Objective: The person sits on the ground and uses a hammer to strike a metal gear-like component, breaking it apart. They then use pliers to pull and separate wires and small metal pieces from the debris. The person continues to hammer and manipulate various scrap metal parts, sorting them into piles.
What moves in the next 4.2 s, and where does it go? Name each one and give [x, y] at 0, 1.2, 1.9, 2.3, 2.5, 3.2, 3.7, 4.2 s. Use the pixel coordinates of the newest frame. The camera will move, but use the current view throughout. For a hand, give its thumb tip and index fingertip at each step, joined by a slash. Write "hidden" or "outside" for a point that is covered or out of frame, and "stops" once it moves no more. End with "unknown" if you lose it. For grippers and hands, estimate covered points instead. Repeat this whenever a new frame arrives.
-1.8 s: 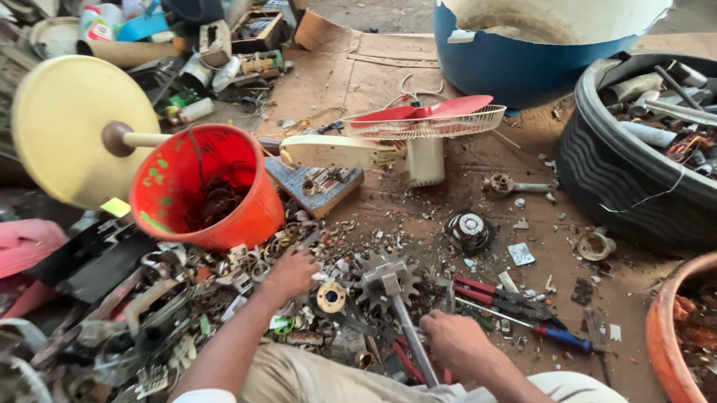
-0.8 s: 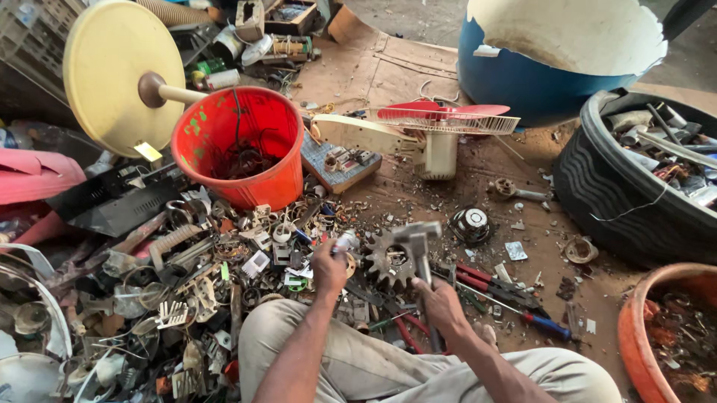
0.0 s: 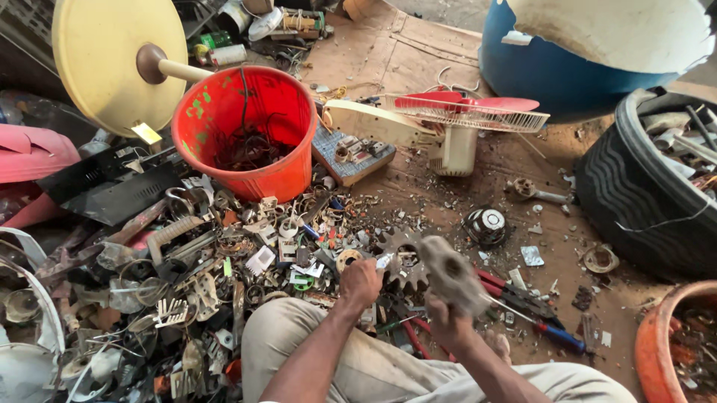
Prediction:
steel hammer: [450, 285] [429, 259] [443, 265] [445, 266] [444, 266] [444, 265] [454, 263] [473, 267]
small white and silver cylindrical part: [382, 262] [384, 259] [380, 262] [380, 262] [381, 261] [398, 262] [399, 250] [399, 250]
left hand: [380, 272]/[374, 273] [382, 265]/[380, 263] [346, 242]/[341, 242] [361, 256]/[356, 251] [360, 269]/[367, 260] [375, 250]/[354, 230] [326, 241]/[318, 232] [327, 243]/[323, 238]
right hand: [425, 294]/[426, 304] [425, 283]/[425, 297] [434, 276]/[430, 294] [436, 276]/[432, 293] [435, 276]/[431, 294] [434, 276]/[430, 295] [440, 273]/[436, 290] [454, 276]/[452, 290]

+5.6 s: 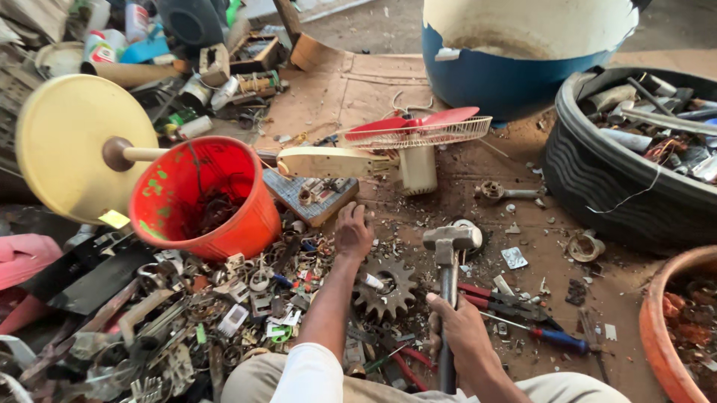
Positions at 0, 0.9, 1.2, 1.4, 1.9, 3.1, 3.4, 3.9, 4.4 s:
steel hammer: [448, 278] [404, 297] [396, 290] [383, 298] [420, 277] [457, 273] stops
small white and silver cylindrical part: [373, 281] [363, 294] [361, 289] [359, 293] [378, 288] [383, 293] [373, 290] [367, 293] [356, 298]
left hand: [371, 215]/[361, 207] [359, 300]/[356, 293] [358, 298]/[354, 296] [354, 299]/[352, 297] [298, 266]/[275, 257] [378, 301]/[376, 288] [370, 293]/[367, 281] [360, 284]/[354, 276] [342, 305]/[342, 293]
right hand: [429, 297]/[436, 306] [396, 319]/[405, 331] [388, 317]/[400, 317] [383, 318]/[394, 321] [410, 305]/[414, 316] [443, 288]/[442, 300] [441, 288]/[441, 302] stops

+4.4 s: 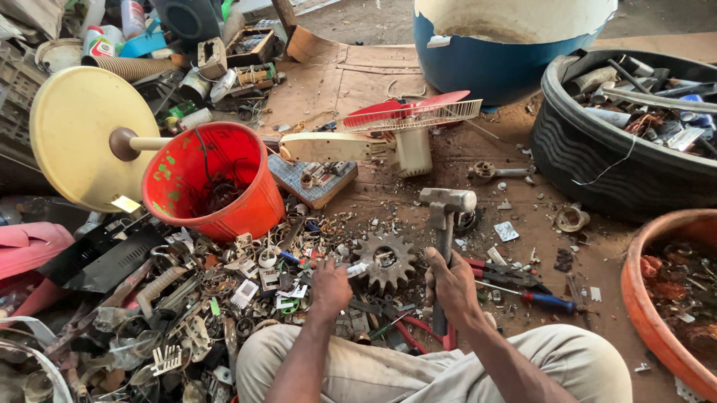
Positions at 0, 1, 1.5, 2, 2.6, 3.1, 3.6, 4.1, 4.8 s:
steel hammer: [444, 235] [435, 238] [411, 260] [450, 275] [475, 274] [446, 260] [405, 243] [406, 249] [427, 250]
small white and silver cylindrical part: [356, 270] [371, 260] [362, 266] [360, 268] [362, 266] [361, 266] [362, 264] [360, 266] [353, 260]
left hand: [342, 280]/[343, 269] [367, 269]/[362, 256] [358, 273]/[354, 277] [359, 276]/[354, 279] [361, 275]/[355, 279] [359, 273]/[354, 277] [358, 271]/[354, 270] [356, 272]/[353, 271] [361, 262]/[352, 251]
right hand: [431, 250]/[432, 264] [423, 254]/[424, 267] [399, 281]/[404, 281] [411, 287]/[411, 295] [416, 276]/[413, 281] [412, 279]/[408, 280] [406, 270]/[410, 282] [405, 277]/[411, 287] [420, 263]/[416, 280]

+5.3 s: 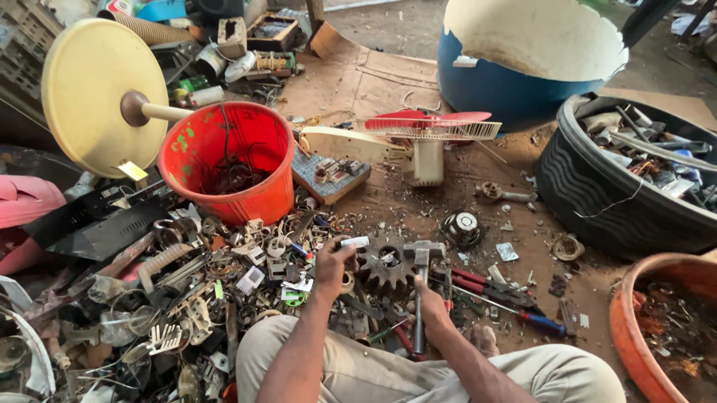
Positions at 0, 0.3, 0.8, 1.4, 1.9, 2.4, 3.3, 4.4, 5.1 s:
steel hammer: [421, 280] [420, 281] [417, 280] [410, 262] [399, 272] [406, 263] [423, 271] [405, 291] [405, 291]
small white and silver cylindrical part: [355, 242] [351, 254] [363, 262] [366, 266] [366, 260] [367, 261] [368, 254] [384, 296] [390, 338]
left hand: [352, 245]/[355, 240] [343, 245]/[355, 247] [359, 263]/[353, 260] [355, 270]/[353, 271] [356, 264]/[357, 260] [359, 267]/[357, 256] [362, 242]/[367, 248] [386, 302]/[389, 288] [392, 338]/[399, 320]
right hand: [419, 277]/[414, 296] [418, 278]/[412, 298] [410, 278]/[407, 291] [403, 286]/[408, 289] [393, 290]/[398, 297] [401, 283]/[402, 294] [413, 279]/[414, 290] [399, 293]/[395, 291] [404, 327]/[402, 321]

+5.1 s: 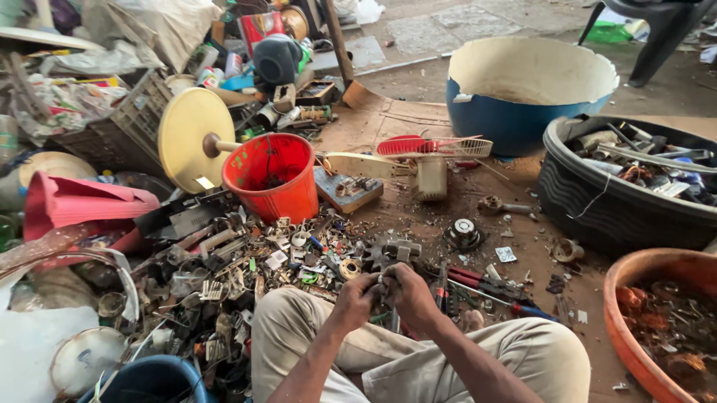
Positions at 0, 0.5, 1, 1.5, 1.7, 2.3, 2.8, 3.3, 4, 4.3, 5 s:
steel hammer: [401, 263] [401, 263] [401, 263] [401, 263] [401, 263] [401, 274] [408, 268] [397, 250] [381, 254] [381, 250] [396, 256]
small white and silver cylindrical part: [378, 287] [364, 288] [366, 316] [371, 312] [380, 283] [369, 267] [363, 248] [369, 263] [369, 263] [370, 263] [362, 280]
left hand: [378, 286]/[386, 275] [368, 274]/[375, 273] [368, 288]/[375, 272] [373, 281]/[379, 274] [384, 283]/[386, 274] [374, 270]/[370, 264] [374, 268]/[377, 257] [375, 270]/[378, 260] [376, 271]/[377, 262] [378, 272]/[377, 262] [363, 259]/[366, 261]
right hand: [388, 278]/[387, 273] [414, 260]/[408, 259] [395, 271]/[390, 261] [386, 282]/[379, 270] [391, 282]/[380, 283] [401, 284]/[404, 288] [406, 281]/[407, 289] [405, 280]/[412, 280] [403, 285]/[410, 269] [403, 287]/[411, 270] [406, 284]/[412, 278]

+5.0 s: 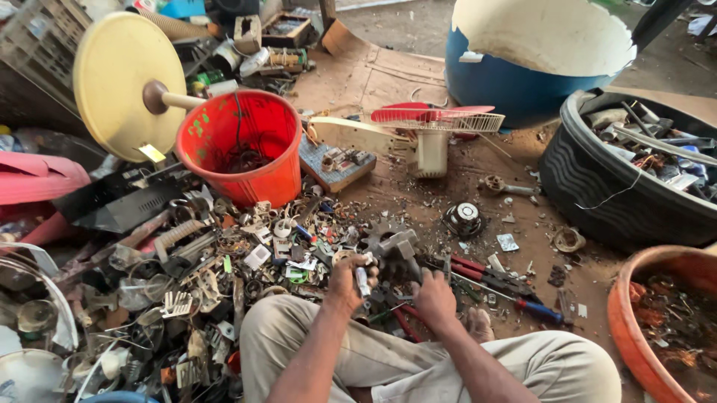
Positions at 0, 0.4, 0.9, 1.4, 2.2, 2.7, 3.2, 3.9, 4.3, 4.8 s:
steel hammer: [411, 263] [424, 271] stops
small white and silver cylindrical part: [362, 281] [358, 295] [360, 293] [361, 292] [365, 294] [365, 293] [370, 299] [365, 296] stops
green-handled screwdriver: [387, 312] [391, 301] [398, 284] [394, 284] [390, 282] [396, 282] stops
left hand: [363, 256]/[367, 258] [360, 271]/[363, 265] [358, 269]/[364, 257] [359, 266]/[368, 259] [359, 266]/[371, 260] [362, 265]/[371, 253] [369, 268]/[376, 261] [363, 263]/[375, 257] stops
right hand: [410, 283]/[415, 275] [393, 323]/[389, 322] [407, 286]/[406, 286] [397, 292]/[397, 279] [395, 283]/[385, 281] [400, 290]/[400, 279] [389, 298]/[390, 284] [396, 290]/[397, 277] stops

